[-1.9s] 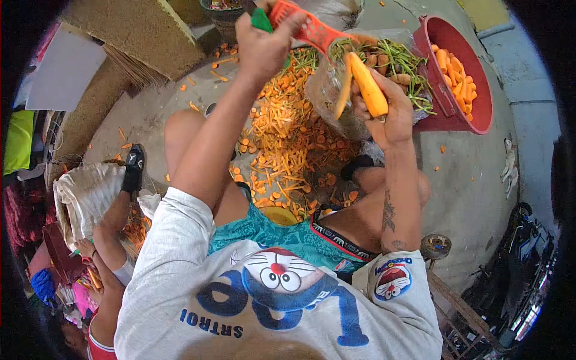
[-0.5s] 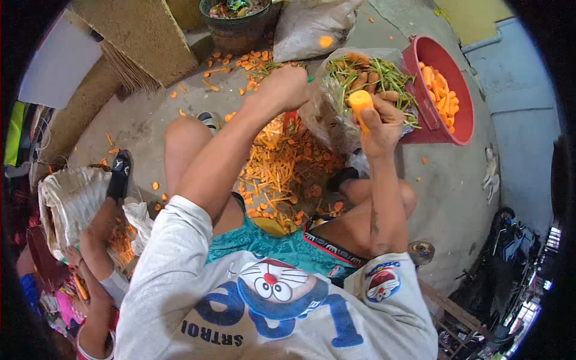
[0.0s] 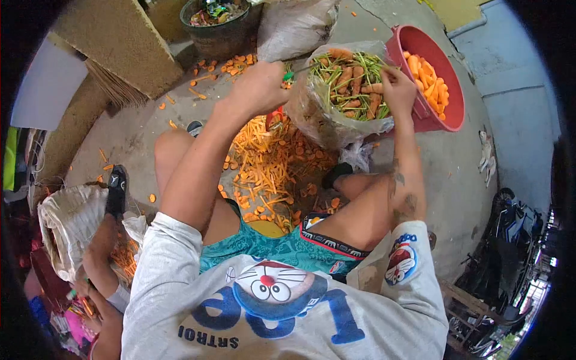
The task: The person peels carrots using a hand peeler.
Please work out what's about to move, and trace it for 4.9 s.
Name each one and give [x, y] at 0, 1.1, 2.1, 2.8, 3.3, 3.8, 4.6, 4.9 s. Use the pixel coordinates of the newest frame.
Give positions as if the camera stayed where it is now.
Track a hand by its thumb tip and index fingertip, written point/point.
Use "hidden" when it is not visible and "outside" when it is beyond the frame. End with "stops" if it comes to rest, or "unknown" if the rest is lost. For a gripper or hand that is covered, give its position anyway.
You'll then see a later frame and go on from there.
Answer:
orange plastic hand peeler: [275, 118] [309, 93] [297, 124] [332, 96] [324, 81] [306, 64] [328, 95] [307, 63]
green-handled knife: [293, 73] [321, 81] [300, 88] [301, 63] [288, 56] [264, 48] [289, 65] [263, 50]
long slender carrot: [373, 88] [365, 89] [354, 122] [353, 124] [354, 130] [352, 121] [356, 121] [351, 121]
left hand: [277, 89]/[272, 81] [307, 96]/[306, 77] [305, 101]/[304, 88] [338, 89]/[330, 76] [323, 71]/[315, 60] [298, 47]/[293, 47] [332, 84]/[322, 69] [306, 59]/[298, 53]
right hand: [385, 72]/[389, 67] [364, 89]/[363, 81] [358, 109]/[345, 105] [365, 112]/[347, 102] [368, 119]/[348, 109] [367, 118]/[346, 106] [365, 111]/[347, 99] [365, 117]/[346, 104]

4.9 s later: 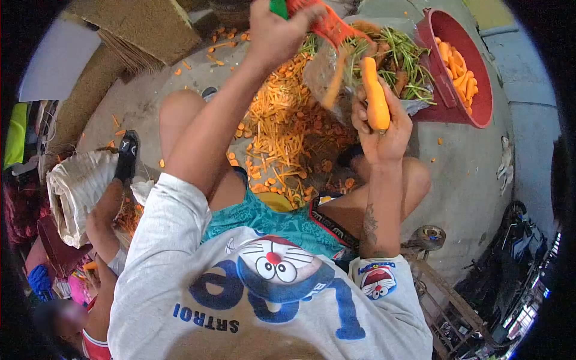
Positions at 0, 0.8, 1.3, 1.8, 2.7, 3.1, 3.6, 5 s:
orange plastic hand peeler: [328, 23] [338, 35] [360, 77] [338, 35] [328, 117] hidden hidden [326, 129]
green-handled knife: [278, 7] [289, 10] [319, 30] [283, 11] [360, 80] [361, 85] [360, 78] [352, 86]
long slender carrot: [374, 94] [375, 97] [378, 112] [376, 103] [382, 92] [379, 93] [377, 87] [373, 96]
left hand: [326, 19]/[317, 13] [330, 11]/[324, 11] [361, 55]/[352, 38] [332, 18]/[324, 10] [336, 87]/[338, 70] [336, 91]/[337, 74] [347, 91]/[337, 72] [333, 108]/[336, 100]
right hand: [391, 89]/[370, 73] [390, 94]/[364, 78] [393, 94]/[372, 82] [390, 96]/[364, 86] [397, 87]/[378, 79] [395, 88]/[383, 84] [393, 82]/[385, 80] [383, 85]/[374, 80]

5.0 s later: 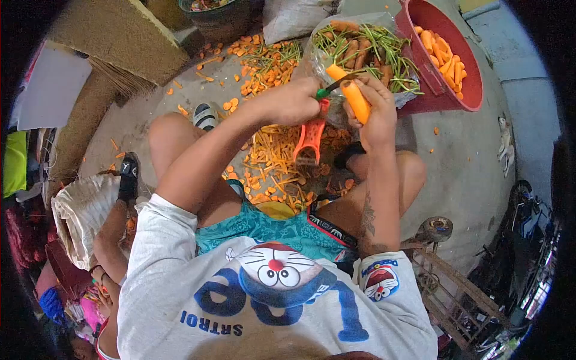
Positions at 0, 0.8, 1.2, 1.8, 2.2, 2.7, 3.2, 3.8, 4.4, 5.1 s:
orange plastic hand peeler: [311, 133] [317, 107] [300, 92] [271, 70] [253, 43] [248, 57] [310, 87] [301, 89] [268, 109] [306, 67]
green-handled knife: [331, 87] [334, 71] [333, 70] [278, 34] [252, 15] [246, 21] [303, 49] [312, 58] [295, 70] [281, 43]
long slender carrot: [351, 94] [354, 79] [354, 80] hidden hidden hidden hidden hidden hidden hidden
short thick carrot: hidden hidden hidden hidden hidden [359, 6] [342, 60] [344, 84] [340, 94] [357, 94]
left hand: [315, 111]/[318, 103] [315, 81]/[319, 63] [316, 79]/[309, 67] [266, 51]/[260, 42] [240, 31]/[241, 22] [241, 39]/[238, 30] [305, 60]/[303, 43] [295, 73]/[290, 60] [289, 85]/[280, 79] [302, 60]/[297, 51]
right hand: [360, 82]/[350, 78] [357, 75]/[350, 74] [360, 76]/[351, 80] [429, 36]/[418, 30] [341, 28]/[344, 23] [344, 19]/[362, 1] [341, 75]/[363, 58] [365, 75]/[344, 68] [358, 81]/[337, 78] [373, 83]/[358, 80]

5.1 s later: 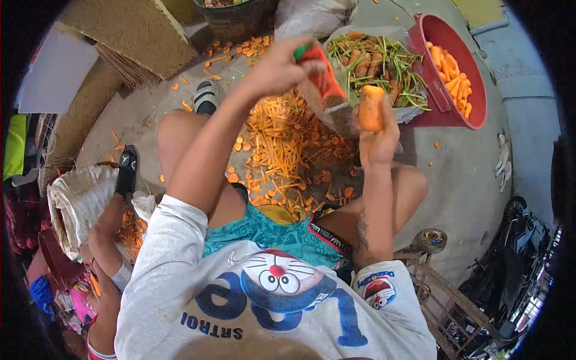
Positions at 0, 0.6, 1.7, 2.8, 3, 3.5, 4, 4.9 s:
orange plastic hand peeler: [324, 77] [337, 75] [352, 108] [336, 74] [340, 87] [339, 79] [324, 59] [338, 77]
green-handled knife: [301, 50] [305, 43] [322, 76] [297, 41] [305, 60] [300, 44] [276, 33] [300, 46]
short thick carrot: [372, 109] [365, 114] [366, 114] [363, 123] [367, 114] [365, 124] stops
left hand: [322, 70]/[316, 61] [333, 64]/[327, 57] [347, 83]/[340, 73] [329, 72]/[324, 66] [338, 70]/[331, 64] [337, 67]/[330, 58] [313, 45]/[307, 39] [337, 70]/[332, 61]
right hand: [388, 101]/[373, 96] [379, 105]/[360, 99] [383, 105]/[364, 95] [385, 112]/[363, 103] [384, 107]/[365, 97] [380, 111]/[366, 105] stops

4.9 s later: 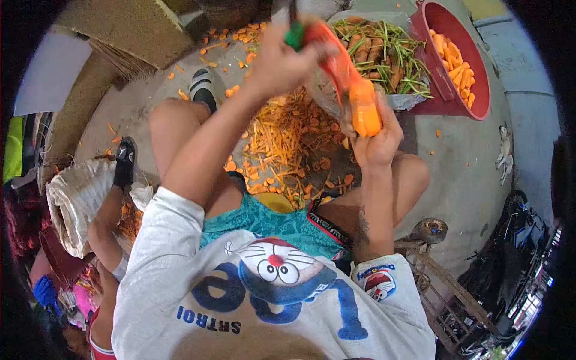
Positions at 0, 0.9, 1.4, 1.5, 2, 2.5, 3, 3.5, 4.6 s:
orange plastic hand peeler: [336, 59] [311, 110] [302, 105] [300, 104] [290, 98] [288, 94] [285, 86] [316, 66] [312, 46]
green-handled knife: [294, 27] [333, 71] [352, 94] [351, 94] [311, 55] [310, 49] [302, 44] [322, 37] [274, 9]
short thick carrot: [364, 108] [378, 98] [365, 98] [364, 98] [449, 83] hidden hidden hidden hidden
long tapered carrot: hidden hidden hidden hidden hidden hidden [377, 48] [356, 50] [349, 95]
left hand: [335, 51]/[329, 42] [315, 83]/[315, 71] [322, 103]/[326, 83] [321, 102]/[325, 84] [296, 67]/[289, 62] [293, 63]/[285, 55] [291, 55]/[283, 47] [311, 47]/[304, 38] [314, 38]/[305, 34]
right hand: [384, 96]/[364, 88] [401, 92]/[376, 79] [352, 96]/[356, 93] [351, 96]/[354, 94] [474, 82]/[445, 63] [379, 55]/[385, 58] [382, 50]/[380, 55] [374, 64]/[368, 54] [355, 77]/[341, 68]

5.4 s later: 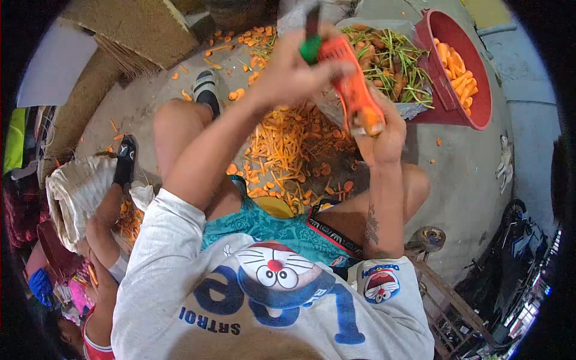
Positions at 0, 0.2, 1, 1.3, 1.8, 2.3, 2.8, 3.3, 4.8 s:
orange plastic hand peeler: [352, 85] [324, 44] [350, 80] [321, 38] [361, 95] [329, 41] [316, 27] [342, 73] [298, 85]
green-handled knife: [311, 40] [273, 14] [304, 42] [266, 15] [316, 57] [270, 17] [252, 9] [292, 40] [310, 50]
long tapered carrot: [370, 112] [366, 96] [374, 94] [369, 92] [377, 96] [368, 99] [371, 98] [376, 95] [488, 91]
left hand: [354, 69]/[347, 53] [320, 27]/[310, 22] [345, 65]/[338, 50] [309, 25]/[299, 19] [356, 75]/[349, 58] [320, 22]/[311, 12] [300, 12]/[290, 7] [332, 45]/[325, 33] [301, 62]/[298, 50]
right hand: [380, 89]/[359, 76] [382, 89]/[356, 74] [386, 87]/[364, 71] [388, 95]/[360, 73] [390, 82]/[365, 63] [382, 98]/[355, 73] [386, 99]/[359, 76] [386, 86]/[364, 69] [491, 88]/[478, 70]

